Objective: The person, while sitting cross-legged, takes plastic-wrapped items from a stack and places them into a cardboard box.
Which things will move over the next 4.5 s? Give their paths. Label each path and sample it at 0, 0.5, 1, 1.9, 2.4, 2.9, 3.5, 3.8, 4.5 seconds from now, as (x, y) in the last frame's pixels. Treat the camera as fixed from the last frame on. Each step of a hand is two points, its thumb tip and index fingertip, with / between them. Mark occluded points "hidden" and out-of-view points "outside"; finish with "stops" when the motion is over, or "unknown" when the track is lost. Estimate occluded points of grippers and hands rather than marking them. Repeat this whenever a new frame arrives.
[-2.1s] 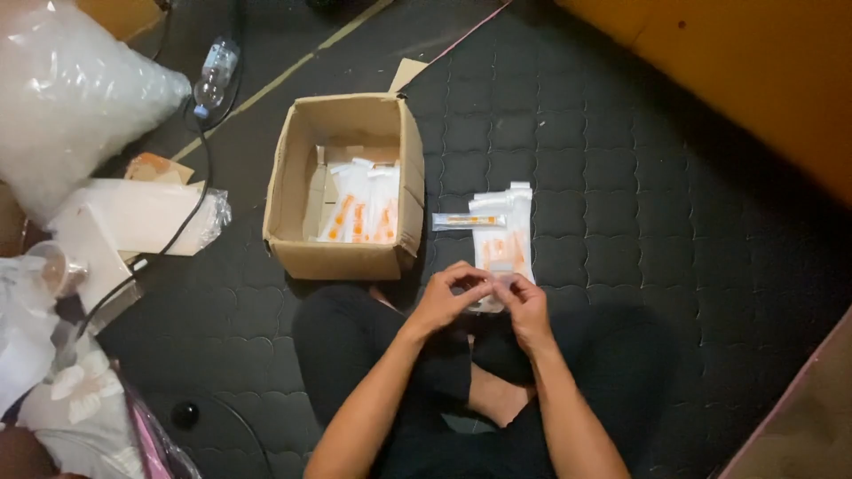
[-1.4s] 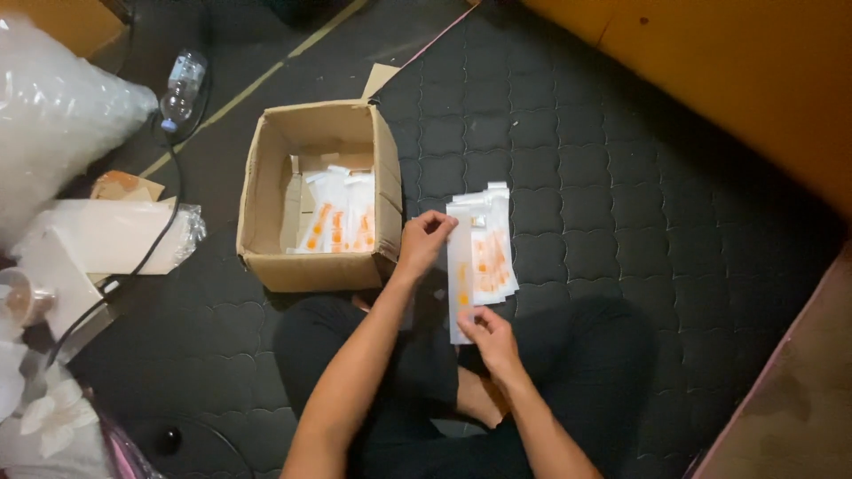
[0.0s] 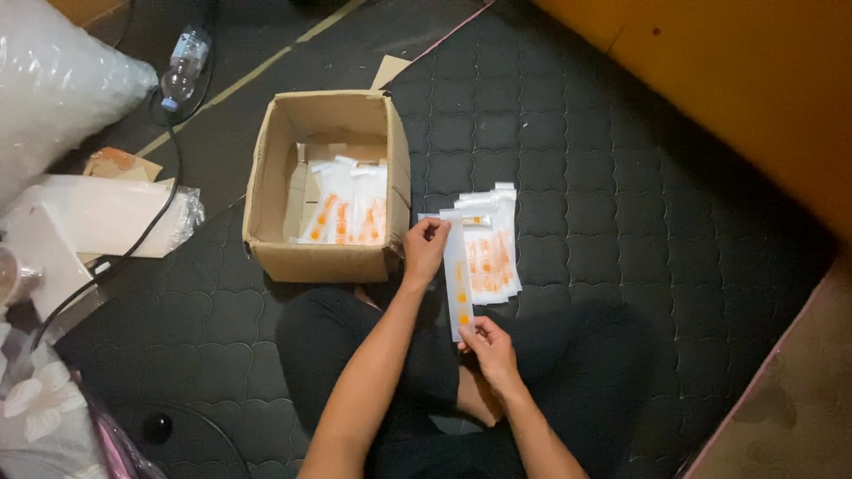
translucent plastic sleeve with orange print: (458, 277) (459, 276) (461, 287) (458, 270) (461, 286) (461, 286) (495, 270) (514, 277) (497, 259)
left hand: (448, 222)/(447, 223) (450, 222)/(449, 224) (458, 253)/(455, 258) (464, 229)/(463, 237) (459, 225)/(462, 228) (459, 227)/(462, 230) (441, 233)/(446, 238) (455, 268)/(453, 270) (437, 260)/(439, 259)
right hand: (461, 330)/(460, 326) (462, 329)/(462, 325) (455, 328)/(462, 334) (472, 258)/(455, 256) (467, 328)/(459, 324) (464, 336)/(461, 327) (527, 303)/(540, 285) (522, 285)/(524, 289) (529, 257)/(529, 261)

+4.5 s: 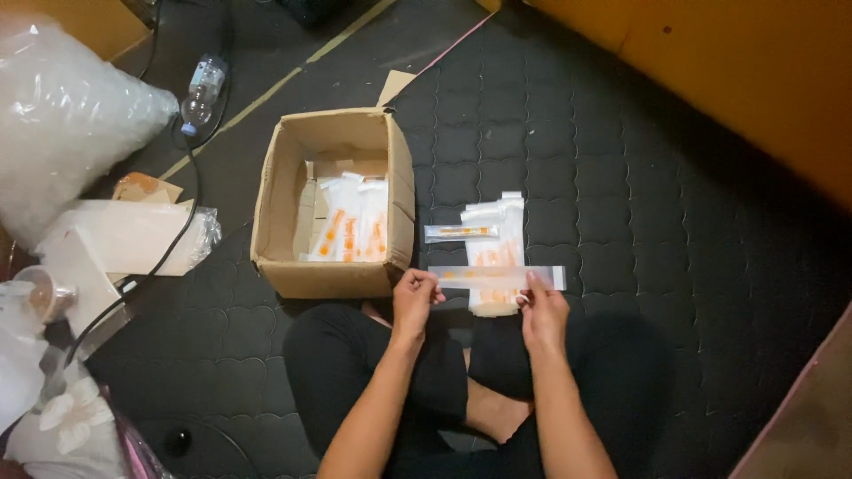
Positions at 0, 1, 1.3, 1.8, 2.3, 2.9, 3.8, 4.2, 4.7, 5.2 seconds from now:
translucent plastic sleeve with orange print: (495, 278) (498, 274) (500, 275) (491, 278) (478, 276) (480, 291) (482, 302) (501, 304) (477, 283) (475, 295)
left hand: (433, 280)/(435, 279) (436, 280)/(440, 278) (439, 283)/(443, 284) (478, 284)/(482, 271) (470, 220)/(467, 231) (474, 233)/(471, 238) (467, 263)/(469, 268) (494, 302)/(495, 293) (485, 236)/(483, 245) (478, 230)/(476, 238)
right hand: (529, 274)/(530, 278) (537, 267)/(538, 273) (539, 265)/(542, 272) (479, 281)/(484, 280) (478, 303)/(479, 307) (485, 346)/(481, 347) (489, 345)/(485, 353) (531, 263)/(499, 269) (482, 251)/(469, 249) (484, 310)/(469, 308)

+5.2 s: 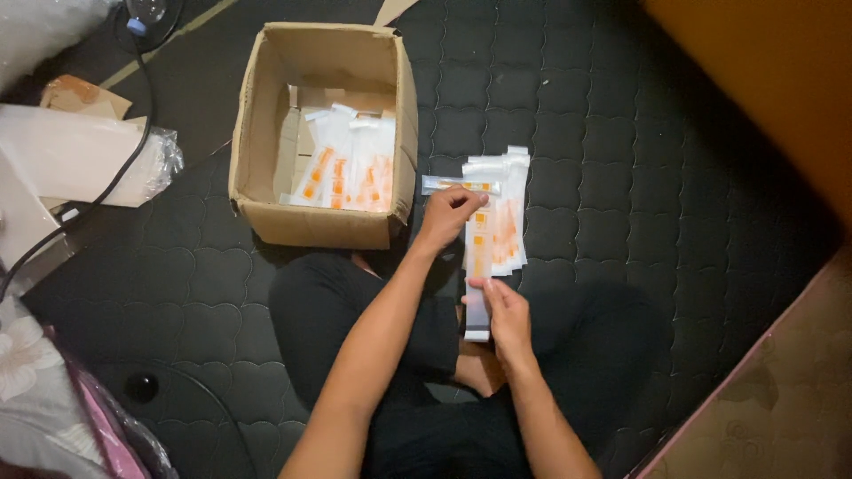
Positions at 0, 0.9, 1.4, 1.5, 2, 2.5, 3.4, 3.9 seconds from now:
translucent plastic sleeve with orange print: (478, 266) (483, 269) (513, 253) (530, 256) (502, 259) (501, 245) (503, 248) (503, 259)
left hand: (488, 196)/(484, 205) (489, 198)/(485, 205) (472, 202)/(473, 206) (469, 219)/(466, 218) (466, 255)/(468, 255) (433, 244)/(434, 244) (437, 247)/(439, 248) (495, 266)/(492, 249)
right hand: (487, 284)/(470, 280) (493, 314)/(478, 310) (533, 300)/(548, 297) (555, 292)/(588, 282) (474, 242)/(468, 255) (545, 242)/(542, 247) (546, 246)/(545, 247) (494, 257)/(495, 262)

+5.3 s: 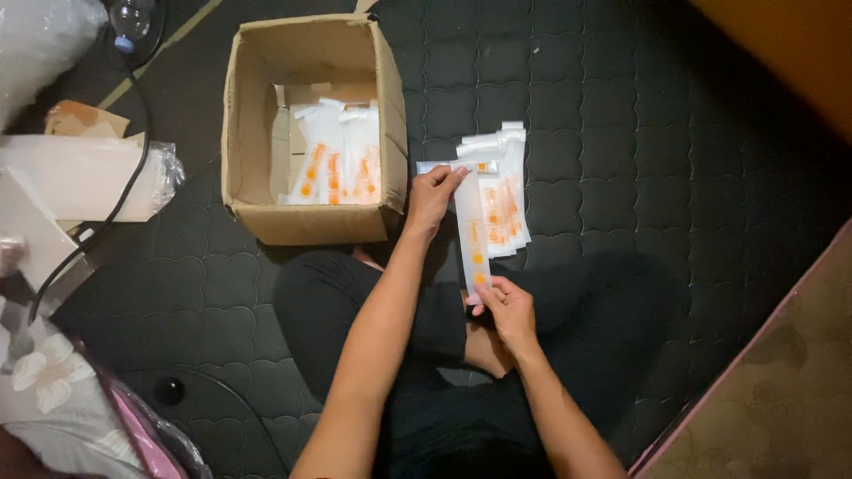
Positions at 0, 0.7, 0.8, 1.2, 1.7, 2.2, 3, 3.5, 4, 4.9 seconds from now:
translucent plastic sleeve with orange print: (473, 233) (485, 238) (488, 235) (505, 205) (502, 186) (509, 180) (506, 191) (506, 191) hidden hidden
translucent plastic sleeve with orange print: hidden hidden hidden hidden hidden hidden hidden hidden (354, 128) (480, 256)
slim item in clear orange-printed packet: (457, 168) (457, 168) (457, 168) (457, 174) (464, 150) (465, 166) (446, 181) stops
left hand: (468, 169)/(466, 179) (482, 175)/(478, 184) (467, 171)/(467, 169) (446, 173)/(448, 168) (447, 164)/(441, 153) (445, 164)/(447, 159) (339, 88)/(333, 94) (349, 122)/(329, 108) (330, 95)/(331, 97) (435, 249)/(435, 256)
right hand: (476, 287)/(474, 280) (486, 233)/(491, 219) (491, 231)/(497, 218) (502, 213)/(511, 199) (503, 186)/(512, 168) (489, 191)/(506, 177) (531, 189)/(542, 191) (520, 193)/(536, 194) (523, 193)/(535, 194) (441, 252)/(441, 257)

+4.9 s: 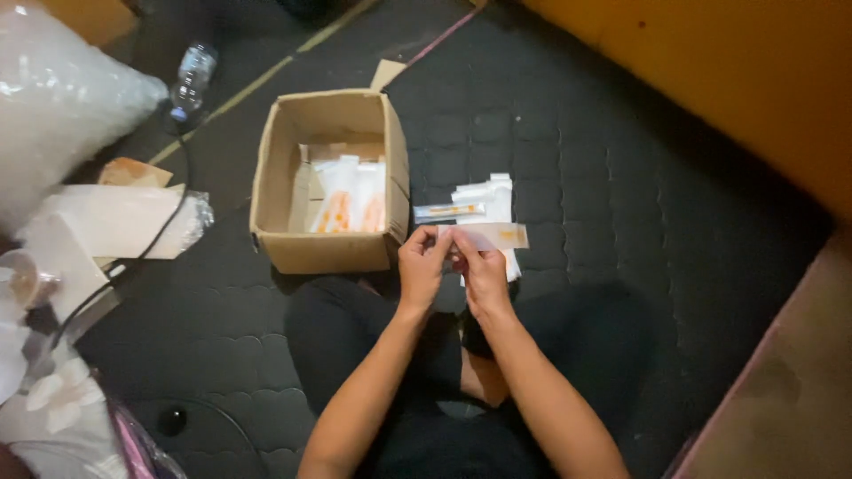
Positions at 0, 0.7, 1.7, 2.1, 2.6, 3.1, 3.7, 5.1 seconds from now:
translucent plastic sleeve with orange print: (487, 236) (477, 256) (490, 261) (496, 263) (469, 260) (473, 274) (469, 269) (502, 285)
left hand: (451, 230)/(450, 237) (421, 253)/(423, 255) (435, 267)/(436, 266) (474, 265)/(473, 251) (466, 200)/(464, 203) (472, 212)/(470, 211) (468, 209)/(466, 208) (452, 283)/(454, 283)
right hand: (456, 232)/(455, 239) (528, 251)/(528, 254) (539, 248)/(541, 250) (496, 252)/(498, 257) (467, 261)/(470, 264) (470, 302)/(471, 301) (467, 308)/(469, 304) (463, 270)/(469, 273)

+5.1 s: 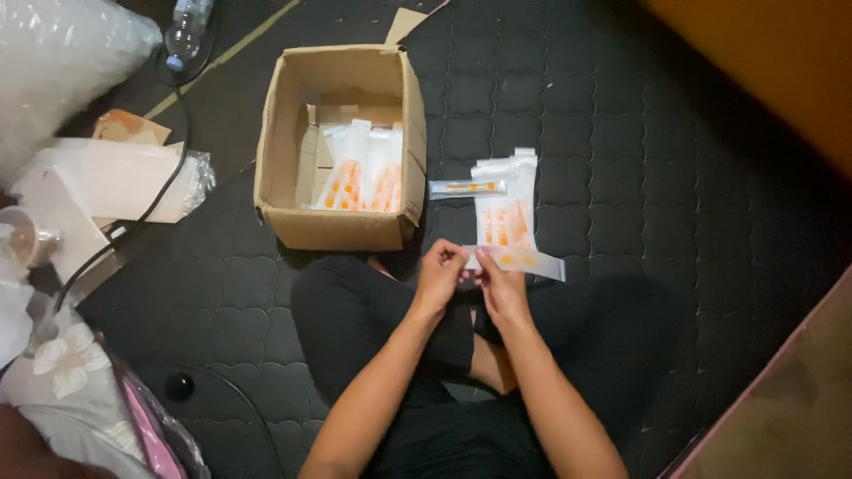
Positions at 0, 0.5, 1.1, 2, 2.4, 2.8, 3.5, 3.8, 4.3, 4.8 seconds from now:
translucent plastic sleeve with orange print: (516, 261) (511, 238) (508, 241) (525, 251) (511, 253) (483, 247) (478, 245) (479, 247) (479, 248) (504, 266)
left hand: (464, 256)/(466, 255) (446, 245)/(446, 244) (443, 239)/(443, 237) (456, 265)/(457, 264) (510, 252)/(504, 240) (495, 186)/(492, 188) (483, 190)/(480, 191) (483, 193)/(481, 193) (485, 194)/(482, 195) (506, 270)/(504, 269)
right hand: (477, 243)/(483, 246) (547, 239)/(549, 249) (548, 244)/(555, 247) (563, 242)/(568, 243) (512, 248)/(516, 245) (482, 257)/(487, 255) (475, 302)/(475, 302) (475, 303)/(475, 302) (476, 303)/(477, 305) (495, 256)/(499, 262)

